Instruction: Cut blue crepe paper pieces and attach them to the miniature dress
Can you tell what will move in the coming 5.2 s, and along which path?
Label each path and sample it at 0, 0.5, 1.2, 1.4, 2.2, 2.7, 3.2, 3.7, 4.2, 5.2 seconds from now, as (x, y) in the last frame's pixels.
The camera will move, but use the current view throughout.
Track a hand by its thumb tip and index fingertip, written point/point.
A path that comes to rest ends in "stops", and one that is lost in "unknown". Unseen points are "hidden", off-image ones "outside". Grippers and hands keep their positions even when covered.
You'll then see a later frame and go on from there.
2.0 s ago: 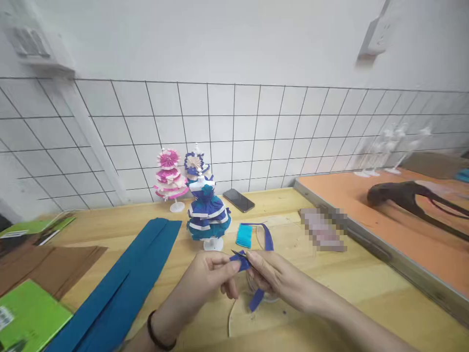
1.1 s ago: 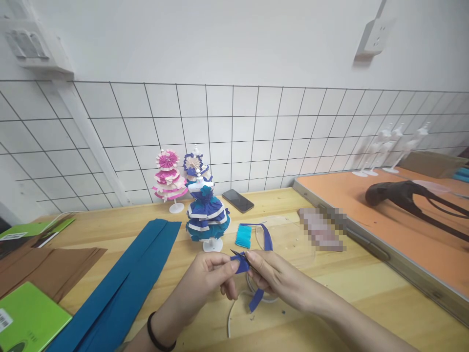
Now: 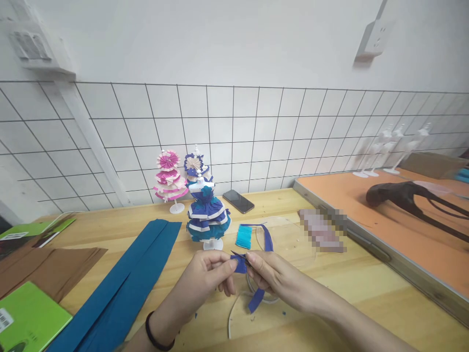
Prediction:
small dark scissors: (245, 258) (244, 259) (244, 259) (244, 260) (244, 262) (244, 263) (243, 264) stops
small blue crepe paper piece: (239, 264) (238, 263) (238, 263) (238, 266) (238, 268) (238, 269) (238, 272) stops
left hand: (238, 259)/(238, 283) (237, 259)/(237, 278) (236, 258)/(235, 277) (238, 262)/(237, 281) (239, 262)/(236, 280) (239, 263)/(237, 282) (237, 265)/(234, 284) (238, 266)/(235, 285) stops
right hand: (251, 252)/(260, 281) (250, 251)/(259, 280) (251, 252)/(259, 284) (250, 253)/(260, 286) (250, 255)/(259, 285) (249, 255)/(260, 287) (249, 256)/(263, 289) stops

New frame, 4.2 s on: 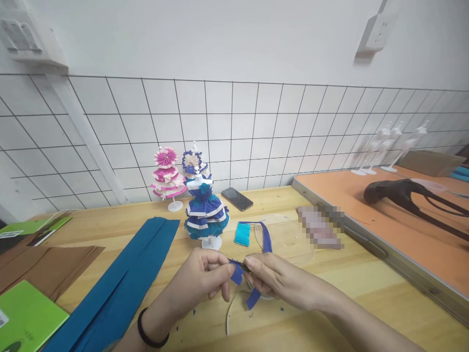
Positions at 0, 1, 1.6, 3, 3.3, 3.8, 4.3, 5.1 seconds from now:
small dark scissors: (243, 266) (242, 265) (243, 253) (241, 260) stops
small blue crepe paper piece: (237, 273) (237, 272) (234, 256) (232, 262) stops
left hand: (237, 266)/(234, 284) (237, 267)/(230, 281) (238, 255)/(238, 263) (237, 264)/(232, 271) (237, 265)/(234, 274) (238, 264)/(237, 272) (239, 264)/(237, 274) (237, 262)/(238, 269)
right hand: (248, 256)/(261, 287) (248, 256)/(262, 286) (250, 248)/(255, 275) (247, 252)/(255, 281) (246, 252)/(256, 282) (247, 253)/(256, 285) (246, 252)/(256, 282) (246, 250)/(258, 280)

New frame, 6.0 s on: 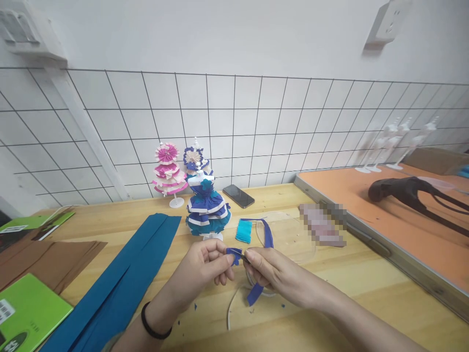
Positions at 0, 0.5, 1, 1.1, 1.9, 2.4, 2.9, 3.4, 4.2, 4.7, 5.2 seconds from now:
left hand: (236, 255)/(233, 262) (234, 252)/(231, 260) (232, 251)/(231, 256) (232, 251)/(231, 256) (235, 255)/(230, 268) (237, 252)/(233, 266) (237, 253)/(233, 267) (237, 252)/(232, 264) (239, 255)/(236, 269) (238, 253)/(235, 270) (239, 258)/(238, 274)

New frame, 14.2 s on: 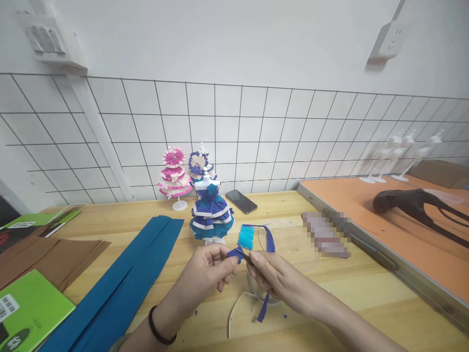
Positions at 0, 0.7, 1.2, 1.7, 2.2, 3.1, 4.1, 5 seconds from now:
left hand: (239, 256)/(234, 269) (240, 260)/(234, 272) (239, 259)/(234, 270) (238, 258)/(234, 268) (236, 255)/(233, 270) (237, 255)/(235, 272) (238, 258)/(236, 272) (238, 258)/(236, 279)

